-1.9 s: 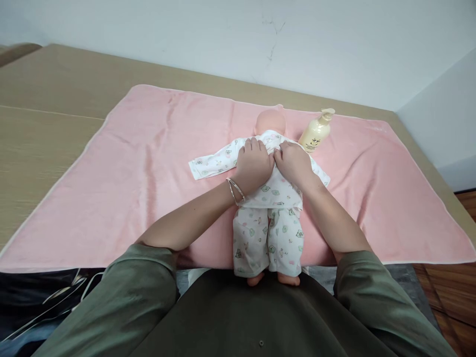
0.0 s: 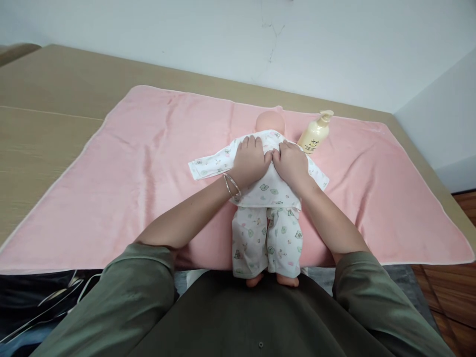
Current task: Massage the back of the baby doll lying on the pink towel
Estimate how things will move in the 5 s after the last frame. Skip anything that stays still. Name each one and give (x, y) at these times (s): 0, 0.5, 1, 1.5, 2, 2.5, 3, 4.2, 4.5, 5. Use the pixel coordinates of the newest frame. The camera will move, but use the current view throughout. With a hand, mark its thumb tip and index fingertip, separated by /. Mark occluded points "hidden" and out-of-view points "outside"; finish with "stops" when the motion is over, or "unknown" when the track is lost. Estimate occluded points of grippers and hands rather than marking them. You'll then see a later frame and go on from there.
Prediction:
left hand: (268, 151)/(263, 145) (267, 152)/(263, 147) (268, 149)/(265, 144) (268, 150)/(264, 142) (269, 154)/(266, 142) (268, 152)/(268, 150) (268, 150)/(266, 148) (265, 148)/(262, 142) (269, 154)/(260, 148) (259, 138)/(257, 148)
right hand: (277, 149)/(276, 151) (275, 147)/(278, 148) (275, 148)/(278, 152) (276, 148)/(276, 153) (275, 148)/(274, 138) (275, 147)/(273, 139) (275, 147)/(274, 139) (273, 149)/(272, 145) (272, 149)/(275, 136) (274, 149)/(278, 138)

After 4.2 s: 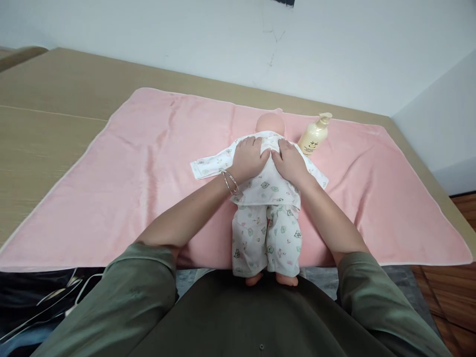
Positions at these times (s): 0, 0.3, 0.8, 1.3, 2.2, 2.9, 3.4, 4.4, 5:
left hand: (266, 150)/(263, 145) (270, 155)/(261, 150) (260, 140)/(258, 150) (265, 153)/(267, 149) (264, 150)/(262, 146) (267, 153)/(264, 146) (265, 151)/(263, 149) (266, 150)/(263, 142) (269, 145)/(266, 137)
right hand: (274, 151)/(273, 147) (273, 151)/(276, 138) (275, 151)/(279, 140) (273, 151)/(280, 137) (275, 156)/(273, 150) (274, 154)/(273, 148) (274, 157)/(272, 148) (273, 153)/(275, 139) (274, 149)/(275, 137)

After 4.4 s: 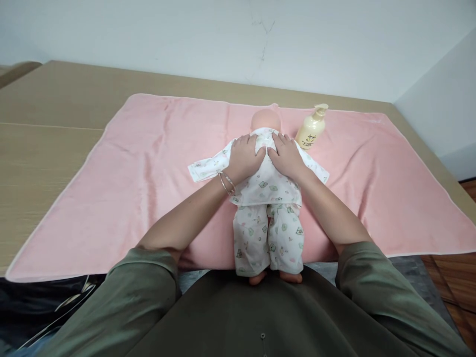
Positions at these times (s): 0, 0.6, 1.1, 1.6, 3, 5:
baby doll in white patterned pajamas: (267, 191) (267, 186) (268, 182) (268, 182) (266, 195) (266, 195)
left hand: (262, 147)/(258, 138) (264, 142)/(261, 133) (257, 141)/(262, 133) (255, 145)/(261, 137) (281, 81)/(294, 96) unknown
right hand: (269, 149)/(271, 134) (270, 145)/(270, 132) (270, 137)/(271, 118) (270, 135)/(271, 117) (321, 114)/(324, 89) (227, 193)/(230, 133)

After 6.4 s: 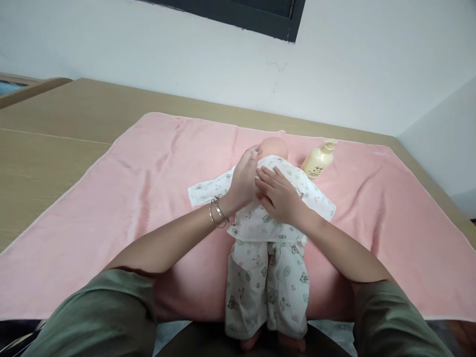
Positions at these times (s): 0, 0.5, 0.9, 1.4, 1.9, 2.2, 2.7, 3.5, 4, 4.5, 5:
left hand: (255, 150)/(263, 145) (267, 173)/(273, 165) (266, 174)/(273, 166) (267, 176)/(271, 165) (268, 175)/(269, 166) (270, 180)/(272, 166) (274, 182)/(273, 167) (269, 177)/(271, 170) stops
right hand: (260, 190)/(249, 179) (271, 189)/(265, 173) (270, 188)/(262, 171) (272, 178)/(278, 161) (277, 179)/(277, 167) (277, 176)/(279, 164) (280, 174)/(279, 162) (279, 181)/(277, 174) (278, 175)/(277, 163) stops

